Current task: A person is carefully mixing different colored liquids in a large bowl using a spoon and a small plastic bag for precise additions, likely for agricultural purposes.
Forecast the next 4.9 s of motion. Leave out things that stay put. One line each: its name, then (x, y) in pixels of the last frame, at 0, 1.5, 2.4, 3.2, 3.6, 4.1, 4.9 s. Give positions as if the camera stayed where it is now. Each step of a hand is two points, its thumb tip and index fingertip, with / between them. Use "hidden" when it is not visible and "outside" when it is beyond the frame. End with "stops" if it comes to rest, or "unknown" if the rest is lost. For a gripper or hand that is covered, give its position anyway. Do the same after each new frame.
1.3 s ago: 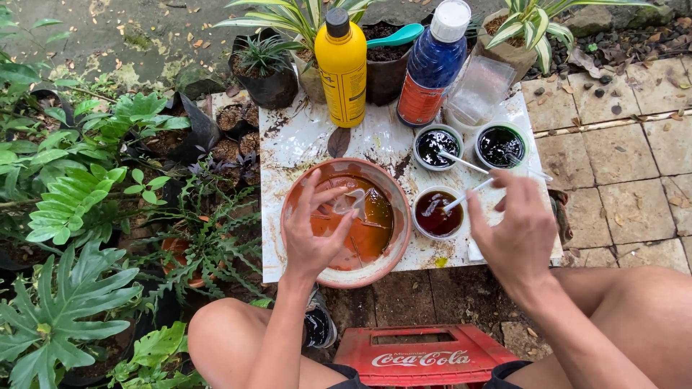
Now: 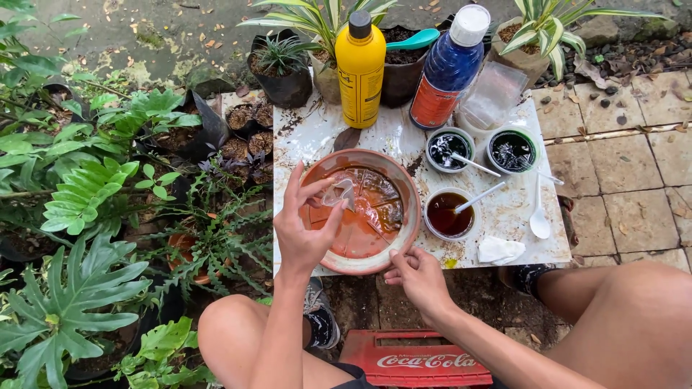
small clear plastic bag: (337, 193) (342, 195) (382, 215) (401, 225) stops
left hand: (343, 202)/(298, 163) (347, 202)/(305, 163) (389, 228)/(363, 179) (407, 240)/(400, 196) (407, 240)/(406, 216) (406, 242)/(403, 233) (407, 241)/(399, 193)
right hand: (391, 253)/(388, 256) (398, 252)/(400, 245) (410, 257)/(420, 252) (519, 167)/(539, 170) (490, 179)/(496, 186) (464, 197)/(468, 192) (503, 175)/(499, 180)

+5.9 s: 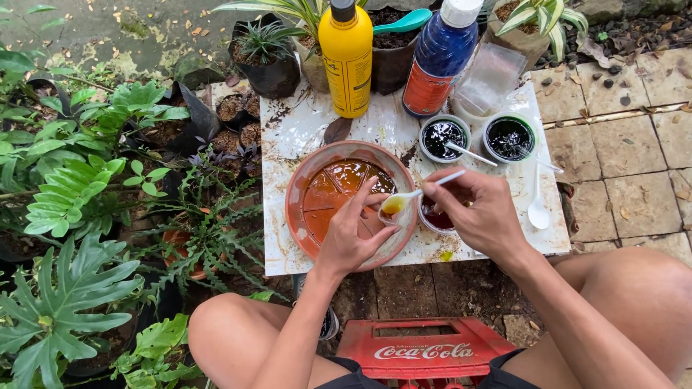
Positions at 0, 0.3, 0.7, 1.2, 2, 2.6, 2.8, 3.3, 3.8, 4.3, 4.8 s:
white plastic spoon: (423, 190) (426, 190) (470, 170) (471, 182) (473, 180) (436, 182) (418, 196) (419, 204) (420, 201) (426, 197) (469, 167)
left hand: (400, 227)/(375, 174) (399, 226)/(373, 175) (399, 227)/(377, 178) (397, 226)/(378, 181) (400, 228)/(378, 177) (399, 228)/(374, 175) (398, 227)/(372, 174) (402, 230)/(382, 179) (401, 229)/(392, 194) (396, 223)/(389, 198) (395, 225)/(389, 199)
right hand: (428, 184)/(427, 182) (435, 184)/(432, 180) (485, 158)/(483, 160) (482, 169)/(481, 173) (491, 163)/(485, 171) (446, 170)/(444, 173) (424, 190)/(420, 188) (422, 203)/(415, 199) (425, 199)/(419, 197) (432, 193)/(426, 189) (485, 156)/(481, 157)

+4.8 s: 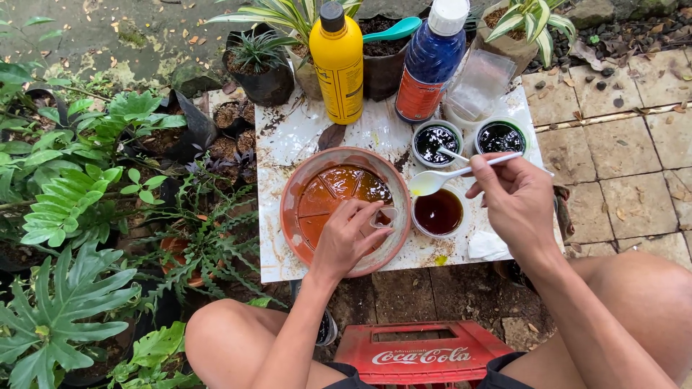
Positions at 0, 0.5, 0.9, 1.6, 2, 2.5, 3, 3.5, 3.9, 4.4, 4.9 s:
white plastic spoon: (460, 172) (462, 186) (467, 190) (459, 186) (434, 187) (423, 189) (403, 207) (405, 208) (407, 205) (454, 171) (471, 186)
left hand: (389, 230)/(382, 204) (387, 229)/(380, 208) (390, 230)/(382, 210) (395, 232)/(385, 201) (393, 231)/(379, 190) (393, 231)/(370, 181) (395, 233)/(372, 182) (392, 230)/(383, 197) (391, 227)/(384, 202) stops
right hand: (474, 160)/(472, 162) (470, 173)/(470, 176) (474, 178)/(474, 181) (476, 169)/(470, 176) (447, 170)/(443, 176) (432, 177)/(431, 182) (406, 203)/(398, 203) (408, 205)/(399, 203) (411, 200)/(402, 201) (466, 166)/(463, 164) (479, 173)/(480, 176)

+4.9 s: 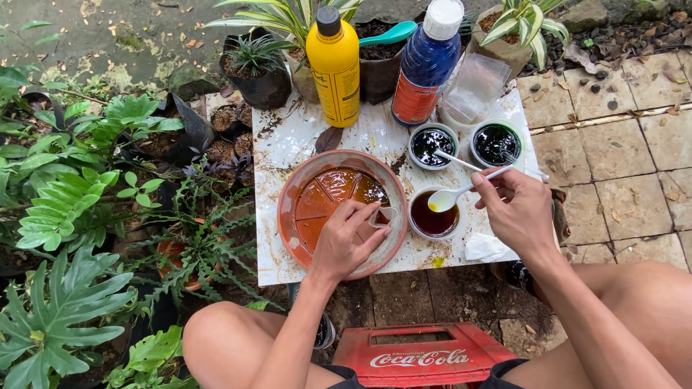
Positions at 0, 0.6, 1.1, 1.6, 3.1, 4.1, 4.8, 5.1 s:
white plastic spoon: (467, 188) (464, 192) (456, 188) (427, 190) (410, 204) (465, 183) (462, 191) (469, 185)
right hand: (475, 175)/(476, 177) (474, 177)/(473, 181) (472, 172)/(469, 178) (440, 174)/(436, 178) (416, 200)/(406, 195) (475, 171)/(474, 172) (471, 179)/(468, 183) (485, 173)/(480, 178)

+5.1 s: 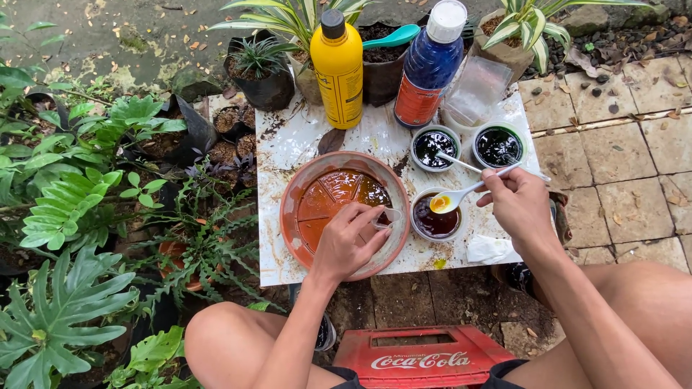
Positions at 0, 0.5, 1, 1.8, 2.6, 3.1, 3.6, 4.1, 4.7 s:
white plastic spoon: (471, 188) (450, 189) (420, 191) (423, 194) (466, 179) (464, 191) (465, 193) (457, 190) (427, 193)
left hand: (389, 230)/(384, 211) (389, 230)/(385, 210) (388, 229)/(381, 207) (388, 230)/(381, 207) (387, 230)/(381, 205) (387, 230)/(382, 209) (390, 234)/(382, 210) (391, 234)/(382, 205) (392, 234)/(375, 192)
right hand: (488, 176)/(482, 181) (466, 172)/(460, 176) (429, 180)/(426, 179) (433, 187)/(426, 183) (481, 170)/(478, 171) (472, 180)/(472, 181) (473, 180)/(471, 183) (472, 175)/(468, 182) (440, 181)/(437, 182)

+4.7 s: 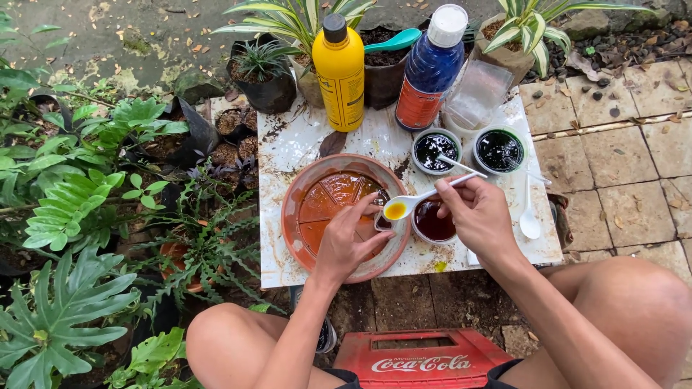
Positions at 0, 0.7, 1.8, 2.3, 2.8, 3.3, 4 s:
white plastic spoon: (428, 194) (428, 191) (467, 194) (466, 196) (445, 192) (422, 193) (420, 197)
left hand: (393, 236)/(377, 193) (391, 236)/(375, 195) (389, 233)/(381, 210) (388, 233)/(380, 209) (391, 233)/(378, 197) (390, 234)/(370, 189) (390, 233)/(368, 187)
right hand: (441, 183)/(438, 184) (442, 183)/(437, 180) (478, 184)/(475, 186) (480, 183)/(474, 188) (460, 177)/(455, 181) (432, 182)/(430, 184) (431, 191)/(425, 186)

